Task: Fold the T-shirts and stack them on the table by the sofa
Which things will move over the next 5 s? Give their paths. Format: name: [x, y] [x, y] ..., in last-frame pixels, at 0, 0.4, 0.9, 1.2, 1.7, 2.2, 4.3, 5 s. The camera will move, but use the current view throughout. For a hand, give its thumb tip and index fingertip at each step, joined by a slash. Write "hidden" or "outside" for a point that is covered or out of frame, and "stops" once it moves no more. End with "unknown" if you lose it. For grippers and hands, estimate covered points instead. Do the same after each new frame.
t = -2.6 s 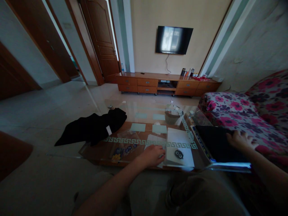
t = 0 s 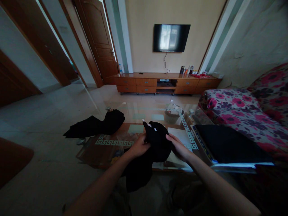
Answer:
black T-shirt with red logo and white trim: [151, 150] [148, 153] [151, 143] [151, 146] [150, 150] [156, 156] [165, 194] hidden
left hand: [154, 143]/[155, 136] [152, 138]/[153, 136] [132, 128]/[134, 127] [142, 136]/[140, 128] [143, 150]/[149, 136] [147, 140]/[154, 138] [86, 136]/[94, 130] unknown
right hand: [167, 136]/[162, 133] [162, 146]/[160, 135] [180, 130]/[178, 130] [172, 135]/[174, 131] [170, 150]/[171, 149] [167, 142]/[167, 132] [265, 140]/[260, 139] unknown

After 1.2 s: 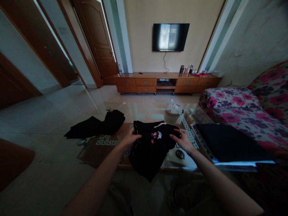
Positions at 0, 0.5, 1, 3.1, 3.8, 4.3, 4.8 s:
black T-shirt with red logo and white trim: [151, 146] [151, 150] [156, 155] [165, 194] hidden [157, 155] [154, 137]
left hand: [142, 136]/[140, 127] [143, 149]/[150, 136] [147, 140]/[155, 138] [86, 136]/[94, 131] unknown
right hand: [172, 135]/[174, 130] [170, 149]/[172, 149] [167, 141]/[168, 132] [266, 139]/[261, 137] unknown

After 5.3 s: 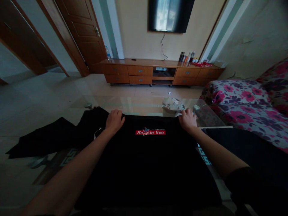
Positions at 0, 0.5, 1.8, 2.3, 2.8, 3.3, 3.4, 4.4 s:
left hand: [126, 118]/[123, 117] [134, 120]/[133, 113] [97, 138]/[92, 144] [102, 134]/[99, 134] [133, 152]/[134, 139] [124, 149]/[123, 137] [123, 149]/[122, 136] [121, 149]/[123, 137]
right hand: [179, 117]/[181, 116] [164, 122]/[166, 114] [168, 146]/[170, 142] [168, 151]/[169, 144] [168, 152]/[169, 145] [168, 152]/[168, 144] [167, 152]/[168, 144] [171, 149]/[170, 142]

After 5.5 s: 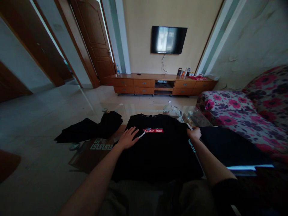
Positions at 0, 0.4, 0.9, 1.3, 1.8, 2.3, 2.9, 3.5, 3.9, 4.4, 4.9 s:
right hand: [188, 129]/[193, 128] [175, 140]/[170, 134] [175, 141]/[172, 137] [174, 135]/[173, 129] [170, 134]/[174, 129] [175, 137]/[176, 130] [168, 127]/[170, 122] [166, 122]/[171, 118] [165, 122]/[169, 118] [164, 123]/[166, 119] [166, 122]/[166, 120]

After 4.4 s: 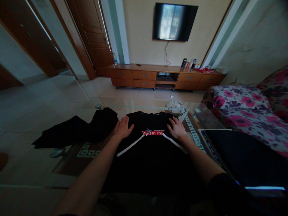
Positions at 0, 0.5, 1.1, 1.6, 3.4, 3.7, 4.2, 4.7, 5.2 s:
black T-shirt with red logo and white trim: [153, 154] [153, 154] [153, 154] [154, 149] [155, 153] [157, 170] [155, 152] [155, 152] [155, 149]
left hand: [133, 125]/[128, 117] [131, 125]/[132, 122] [132, 153]/[131, 139] [136, 136]/[135, 126] outside [90, 213]/[91, 208] [102, 168]/[108, 150] [86, 207]/[108, 173] [97, 174]/[101, 167]
right hand: [168, 125]/[170, 120] [172, 125]/[171, 121] [178, 146]/[179, 136] [174, 133]/[177, 124] unknown

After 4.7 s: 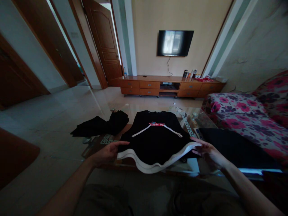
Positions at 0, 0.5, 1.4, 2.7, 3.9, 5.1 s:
black T-shirt with red logo and white trim: [157, 142] [157, 140] [156, 154] [156, 143] [156, 139] [156, 138]
left hand: [119, 156]/[128, 144] [122, 143]/[123, 142] [94, 151]/[93, 156] [121, 138]/[125, 129] [122, 137]/[125, 129] [132, 136]/[133, 129]
right hand: [199, 150]/[192, 139] [200, 143]/[196, 140] [226, 175]/[219, 174] [192, 145]/[189, 137] [192, 144]/[190, 133] [181, 139]/[185, 130]

